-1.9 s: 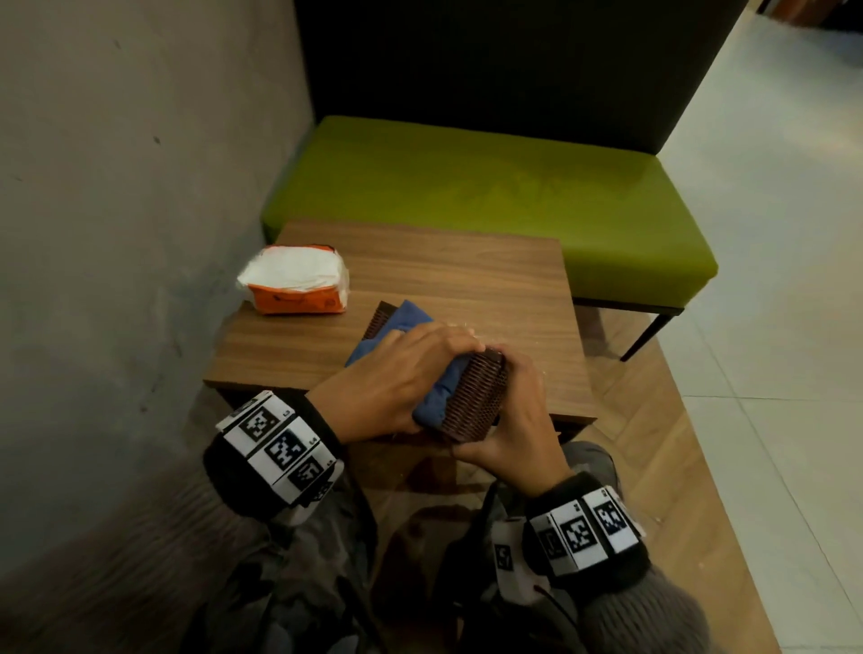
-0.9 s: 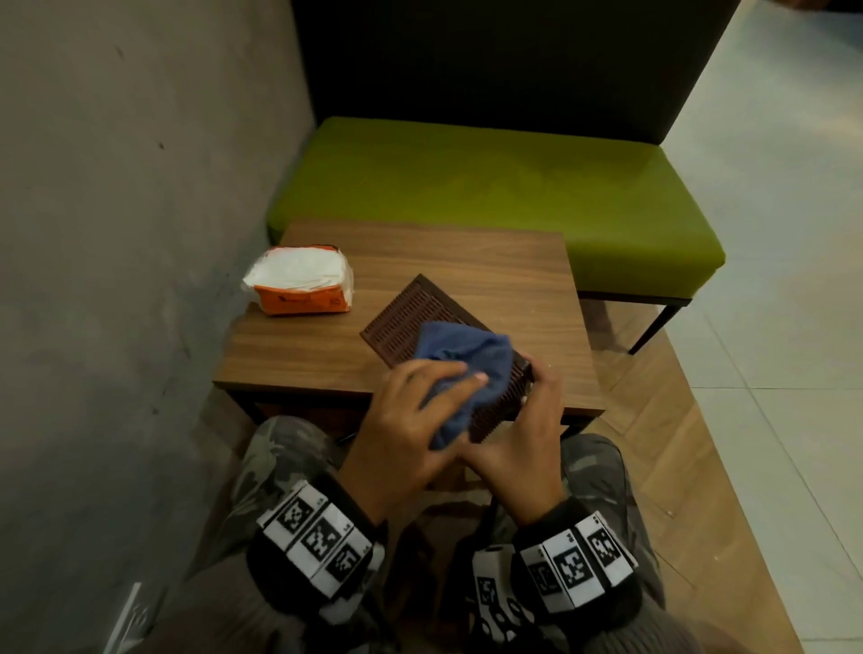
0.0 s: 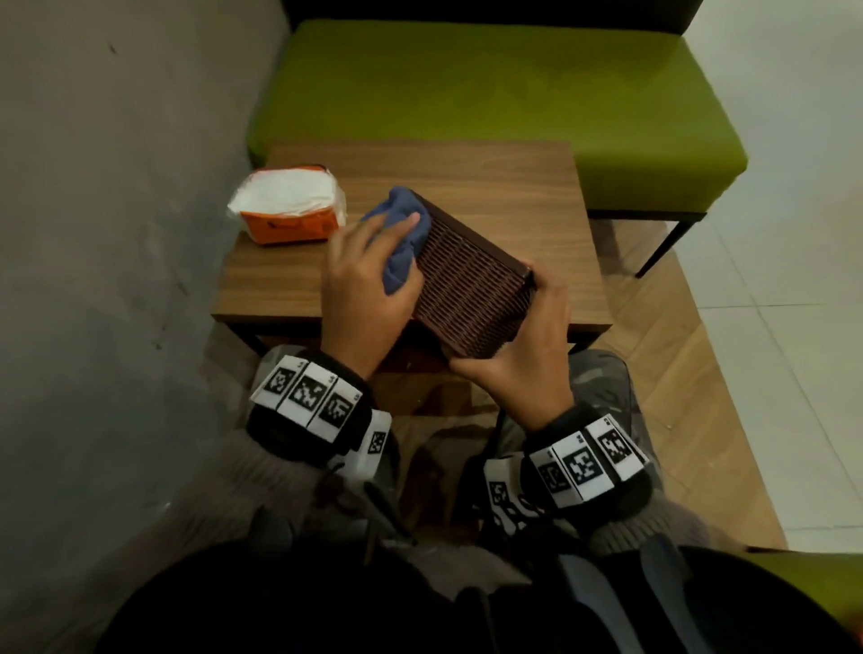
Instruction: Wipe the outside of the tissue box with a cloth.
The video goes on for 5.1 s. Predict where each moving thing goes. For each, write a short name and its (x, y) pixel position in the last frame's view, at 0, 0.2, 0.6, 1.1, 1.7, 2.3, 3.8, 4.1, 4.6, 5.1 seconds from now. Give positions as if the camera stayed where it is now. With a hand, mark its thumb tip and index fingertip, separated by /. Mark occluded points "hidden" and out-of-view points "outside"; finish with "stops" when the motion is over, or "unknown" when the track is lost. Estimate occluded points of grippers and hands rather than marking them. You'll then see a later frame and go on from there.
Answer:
brown woven tissue box: (456, 276) (436, 283) (427, 303) (423, 290) (429, 316) (449, 280) (447, 283) (449, 283) (435, 283) (447, 281)
blue cloth: (401, 232) (456, 297) (450, 276) (467, 288) (370, 244) (351, 318) (438, 271) (464, 270) (463, 285) (393, 263)
left hand: (414, 262)/(414, 221) (467, 338)/(485, 286) (462, 292)/(466, 260) (485, 310)/(493, 274) (385, 249)/(387, 223) (335, 245)/(361, 273) (428, 206)/(403, 204) (485, 277)/(459, 252) (452, 313)/(491, 263) (394, 286)/(400, 240)
right hand: (447, 350)/(517, 267) (444, 348)/(504, 278) (433, 373)/(484, 284) (428, 352)/(479, 277) (436, 382)/(478, 287) (451, 362)/(516, 272) (426, 342)/(499, 262) (430, 332)/(503, 267) (425, 337)/(492, 273) (437, 347)/(504, 271)

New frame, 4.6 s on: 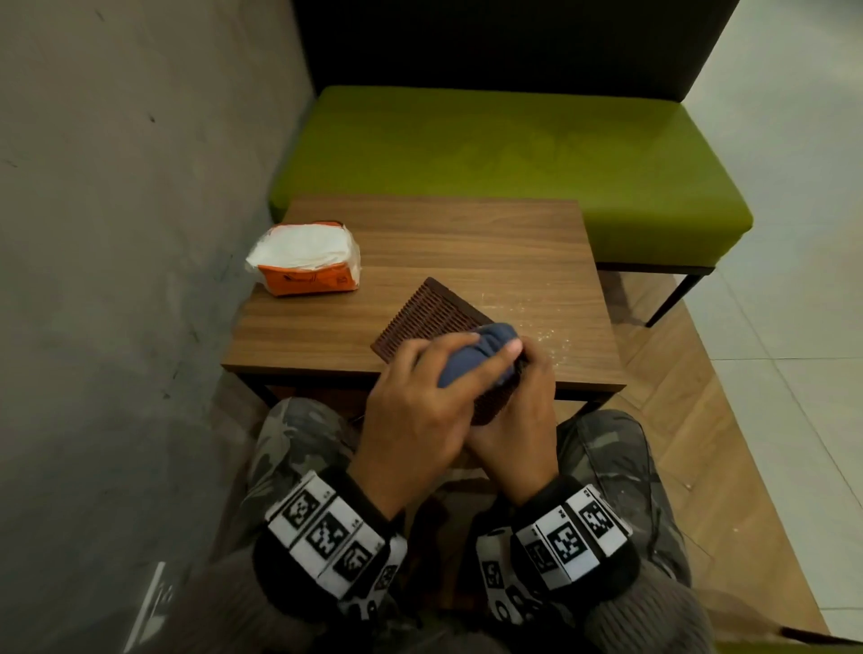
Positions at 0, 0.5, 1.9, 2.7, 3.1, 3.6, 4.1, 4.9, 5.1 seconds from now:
brown woven tissue box: (449, 348) (461, 347) (450, 365) (475, 347) (449, 336) (462, 338) (431, 317) (434, 341) (435, 348)
blue cloth: (479, 356) (408, 330) (397, 297) (415, 438) (409, 427) (355, 303) (501, 342) (463, 332) (432, 286)
left hand: (467, 383)/(507, 335) (408, 353)/(415, 307) (402, 294)/(403, 288) (393, 324)/(453, 373) (421, 336)/(417, 336) (350, 287)/(326, 245) (512, 361)/(541, 326) (483, 344)/(490, 326) (453, 294)/(455, 282)
right hand: (438, 403)/(506, 339) (450, 416)/(518, 337) (452, 439)/(509, 344) (465, 415)/(543, 323) (455, 409)/(546, 305) (461, 402)/(533, 319) (464, 374)/(506, 328) (444, 406)/(505, 328) (440, 406)/(498, 329)

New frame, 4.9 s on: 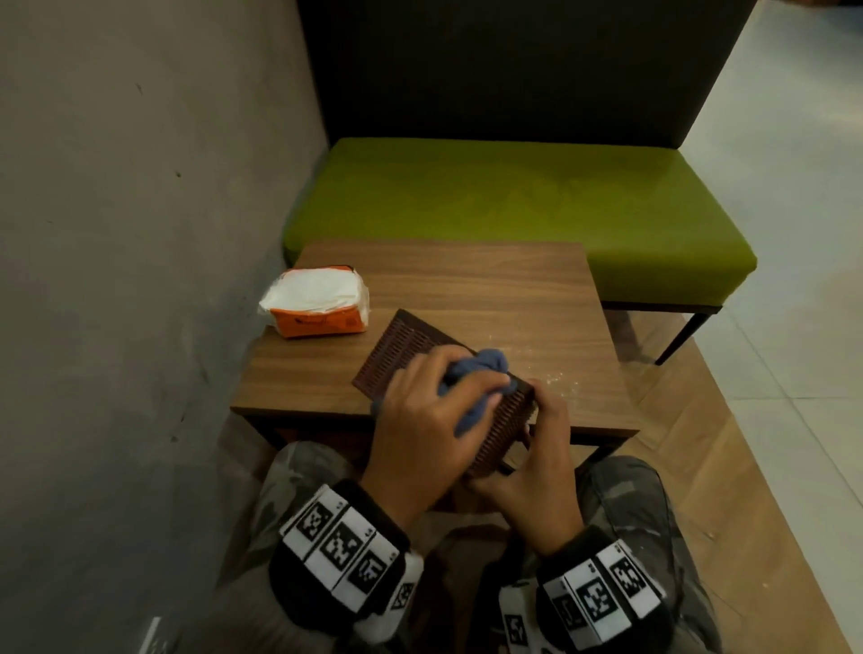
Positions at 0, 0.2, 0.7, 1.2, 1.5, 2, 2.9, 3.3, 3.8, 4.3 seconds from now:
brown woven tissue box: (444, 391) (445, 398) (446, 396) (455, 400) (452, 401) (451, 396) (468, 365) (484, 359) (469, 378) (466, 390)
blue cloth: (472, 383) (442, 337) (457, 391) (372, 349) (452, 342) (464, 417) (442, 468) (438, 447) (480, 379) (452, 344)
left hand: (493, 396)/(500, 377) (462, 346)/(464, 333) (475, 405)/(483, 386) (382, 328)/(377, 317) (465, 362)/(470, 337) (467, 434)/(468, 403) (475, 409)/(383, 324) (496, 452)/(388, 326) (483, 368)/(498, 320) (452, 358)/(469, 322)
right hand: (454, 459)/(514, 379) (450, 458)/(507, 379) (459, 467)/(522, 380) (464, 475)/(526, 382) (462, 469)/(518, 379) (470, 471)/(531, 383) (472, 461)/(563, 365) (462, 428)/(544, 344) (451, 431)/(496, 379) (446, 445)/(516, 362)

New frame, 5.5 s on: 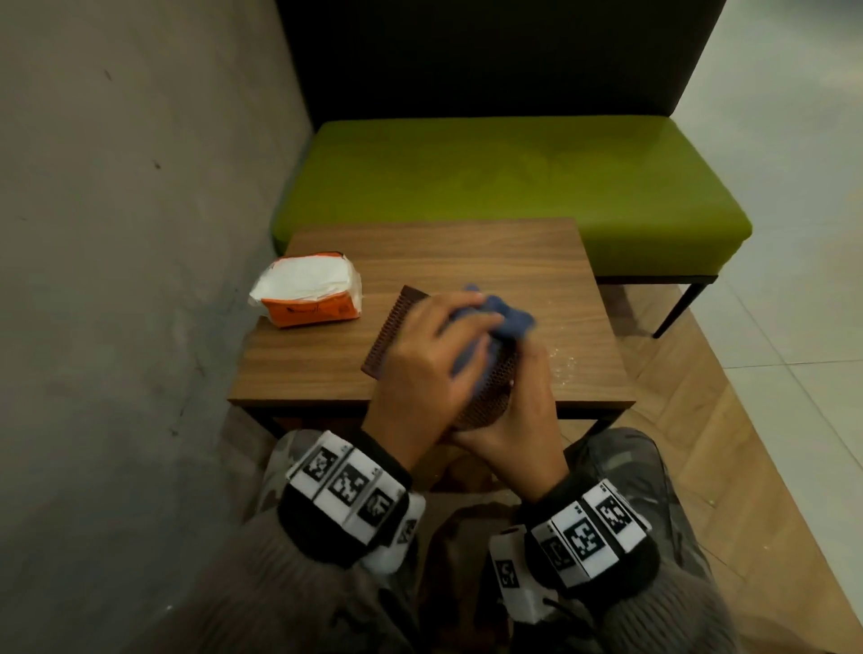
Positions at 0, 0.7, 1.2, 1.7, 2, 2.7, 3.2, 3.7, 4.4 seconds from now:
brown woven tissue box: (445, 357) (460, 377) (471, 387) (446, 380) (442, 341) (490, 340) (499, 337) (511, 328) (504, 337)
blue cloth: (485, 328) (393, 346) (369, 423) (361, 462) (387, 448) (455, 381) (436, 371) (425, 361) (461, 383)
left hand: (480, 337)/(491, 318) (393, 311)/(402, 297) (390, 340)/(410, 373) (391, 354)/(418, 373) (404, 362)/(423, 359) (466, 415)/(480, 386) (445, 389)/(456, 365) (432, 377)/(441, 355) (467, 408)/(481, 381)
right hand: (437, 402)/(496, 324) (469, 445)/(508, 337) (493, 459)/(518, 333) (471, 451)/(469, 367) (496, 435)/(523, 313) (493, 366)/(519, 354) (491, 355)/(529, 343) (500, 348)/(545, 346) (515, 341)/(543, 357)

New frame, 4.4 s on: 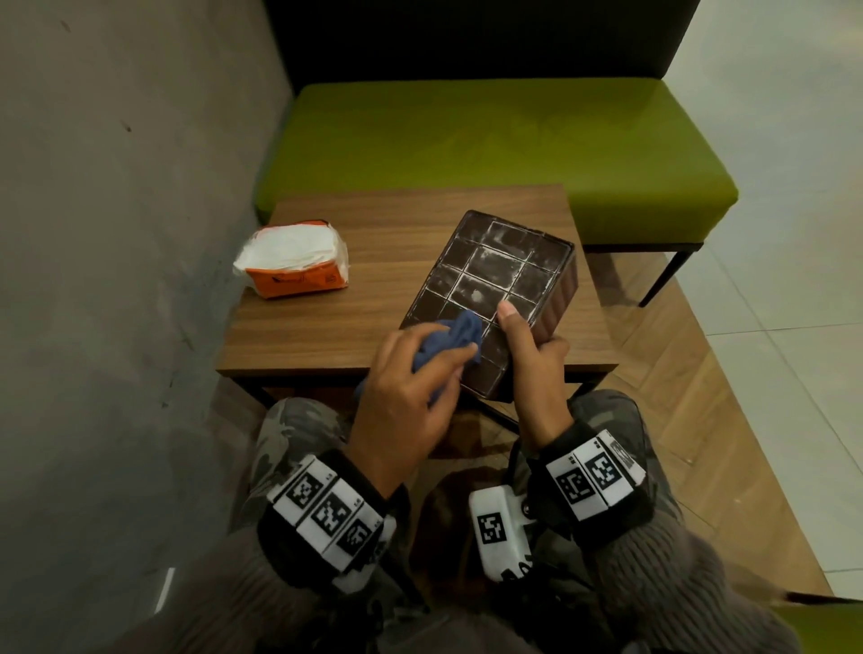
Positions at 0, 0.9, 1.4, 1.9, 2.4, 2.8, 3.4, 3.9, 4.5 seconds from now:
brown woven tissue box: (489, 301) (481, 308) (484, 317) (472, 322) (470, 326) (475, 322) (467, 327) (451, 320) (474, 353)
blue cloth: (446, 344) (410, 321) (411, 351) (387, 312) (443, 341) (411, 325) (373, 408) (418, 446) (365, 320)
left hand: (453, 368)/(466, 342) (422, 342)/(432, 317) (417, 375)/(430, 351) (399, 332)/(405, 303) (454, 365)/(467, 341) (422, 345)/(431, 320) (373, 318)/(420, 339) (429, 372)/(442, 353) (386, 328)/(364, 285)
right hand: (499, 303)/(528, 320) (485, 302)/(512, 310) (497, 309)/(528, 317) (488, 322)/(513, 317) (481, 329)/(512, 329) (479, 325)/(520, 325) (491, 314)/(489, 324) (520, 314)/(514, 283) (500, 346)/(538, 326)

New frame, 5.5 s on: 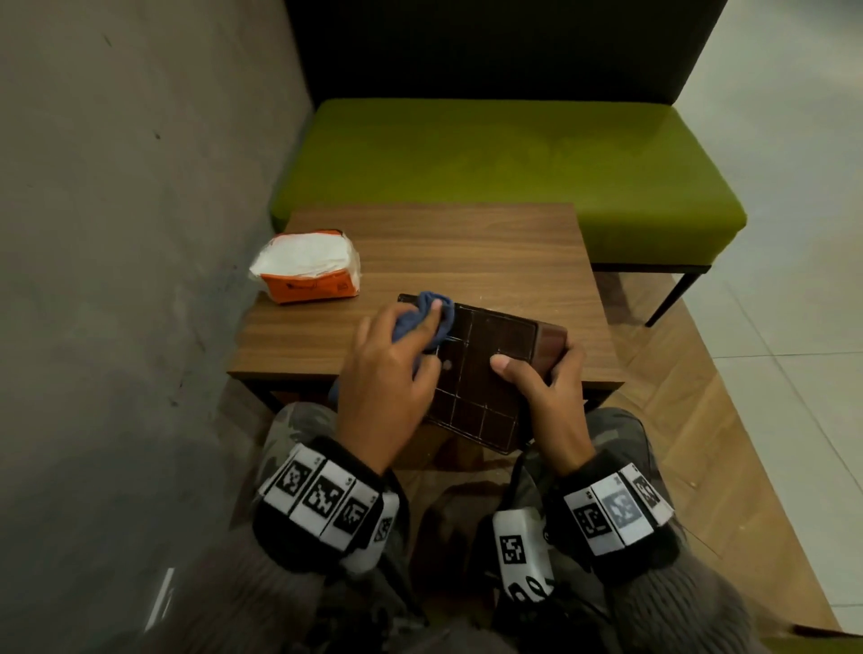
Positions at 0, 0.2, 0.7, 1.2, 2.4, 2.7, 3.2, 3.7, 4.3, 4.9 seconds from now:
brown woven tissue box: (471, 371) (477, 368) (468, 371) (471, 371) (478, 371) (492, 366) (493, 366) (487, 368) (489, 361) (488, 357)
blue cloth: (423, 321) (455, 351) (434, 331) (470, 360) (412, 357) (418, 389) (395, 379) (389, 366) (410, 377) (436, 349)
left hand: (430, 353)/(440, 301) (453, 388)/(473, 335) (434, 366)/(448, 316) (470, 396)/(486, 346) (410, 379)/(426, 336) (419, 412)/(434, 372) (395, 401)/(408, 360) (389, 386)/(402, 346) (409, 409)/(426, 360) (428, 385)/(448, 334)
right hand: (496, 360)/(535, 330) (505, 355)/(542, 328) (499, 361)/(533, 333) (503, 362)/(534, 339) (516, 366)/(543, 335) (530, 355)/(560, 333) (531, 360)/(562, 333) (525, 367)/(554, 333) (524, 353)/(548, 336) (522, 349)/(558, 322)

